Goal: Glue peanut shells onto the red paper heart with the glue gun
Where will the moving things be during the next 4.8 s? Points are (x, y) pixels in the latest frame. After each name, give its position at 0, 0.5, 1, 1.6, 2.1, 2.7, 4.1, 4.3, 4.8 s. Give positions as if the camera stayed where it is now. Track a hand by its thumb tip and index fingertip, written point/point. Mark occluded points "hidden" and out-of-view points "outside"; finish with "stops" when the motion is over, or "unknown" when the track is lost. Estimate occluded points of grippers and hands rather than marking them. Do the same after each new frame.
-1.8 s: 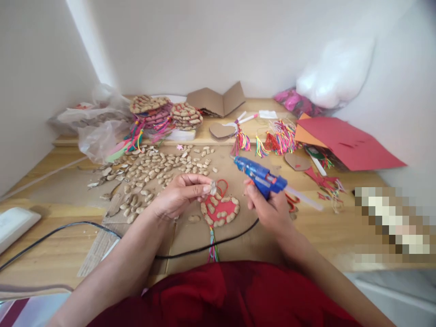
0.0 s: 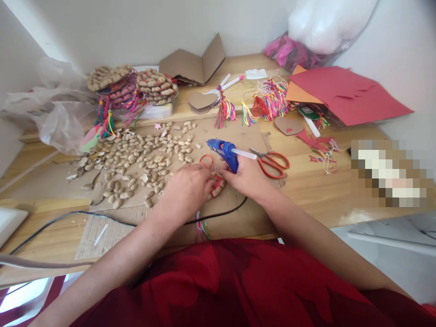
left hand: (212, 178)/(207, 184) (199, 174)/(205, 176) (205, 177)/(210, 181) (206, 178)/(212, 181) (209, 180)/(211, 183) (202, 169)/(207, 171) (213, 180)/(217, 186) stops

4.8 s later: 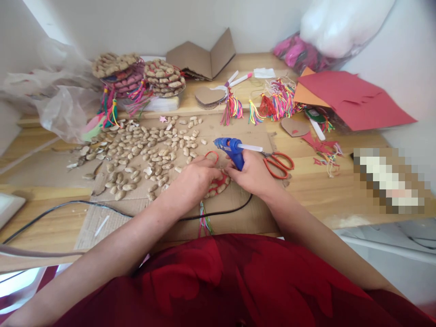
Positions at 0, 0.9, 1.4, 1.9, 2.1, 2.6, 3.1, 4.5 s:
blue hot glue gun: (231, 150) (233, 148) (229, 151) (228, 153) (227, 153) (227, 153) (235, 146) (240, 141)
left hand: (218, 179)/(220, 183) (207, 168)/(214, 168) (215, 175)/(214, 178) (216, 176)/(216, 178) (216, 176)/(215, 179) (215, 176)/(214, 178) (207, 179)/(209, 182) (218, 170)/(220, 166)

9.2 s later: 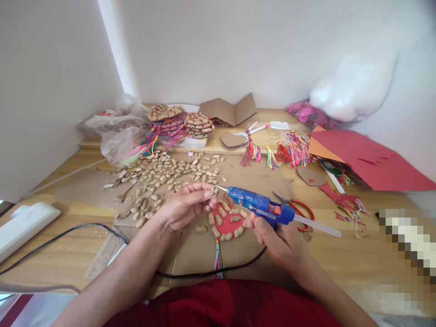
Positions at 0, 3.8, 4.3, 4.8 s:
blue hot glue gun: (260, 204) (255, 211) stops
left hand: (213, 194)/(214, 197) (212, 191)/(209, 189) stops

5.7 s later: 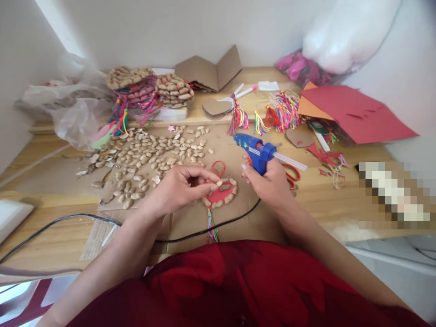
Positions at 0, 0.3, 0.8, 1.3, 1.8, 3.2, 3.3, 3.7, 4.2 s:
blue hot glue gun: (255, 152) (243, 157) (239, 160) (238, 161) stops
peanut shell: (219, 183) (224, 194) stops
left hand: (219, 188)/(220, 183) (220, 195)/(226, 196) (222, 197)/(228, 200) (220, 198)/(224, 199) (220, 196)/(222, 199) (216, 193)/(222, 198) (217, 193)/(222, 198) (212, 186)/(218, 187) (214, 191)/(219, 196)
right hand: (241, 164)/(245, 159) (235, 172)/(238, 165) (235, 174)/(237, 168) (234, 176)/(235, 167) stops

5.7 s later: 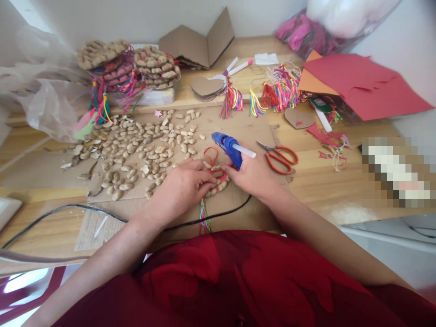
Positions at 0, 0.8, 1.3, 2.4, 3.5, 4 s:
left hand: (216, 183)/(218, 185) (214, 182)/(215, 186) (214, 182)/(216, 186) (202, 174)/(209, 175) (212, 182)/(216, 186) (209, 182)/(216, 186)
right hand: (225, 165)/(227, 156) (224, 177)/(225, 156) (222, 177)/(224, 157) (222, 167)/(228, 156) (221, 178)/(224, 157) (222, 178)/(225, 158)

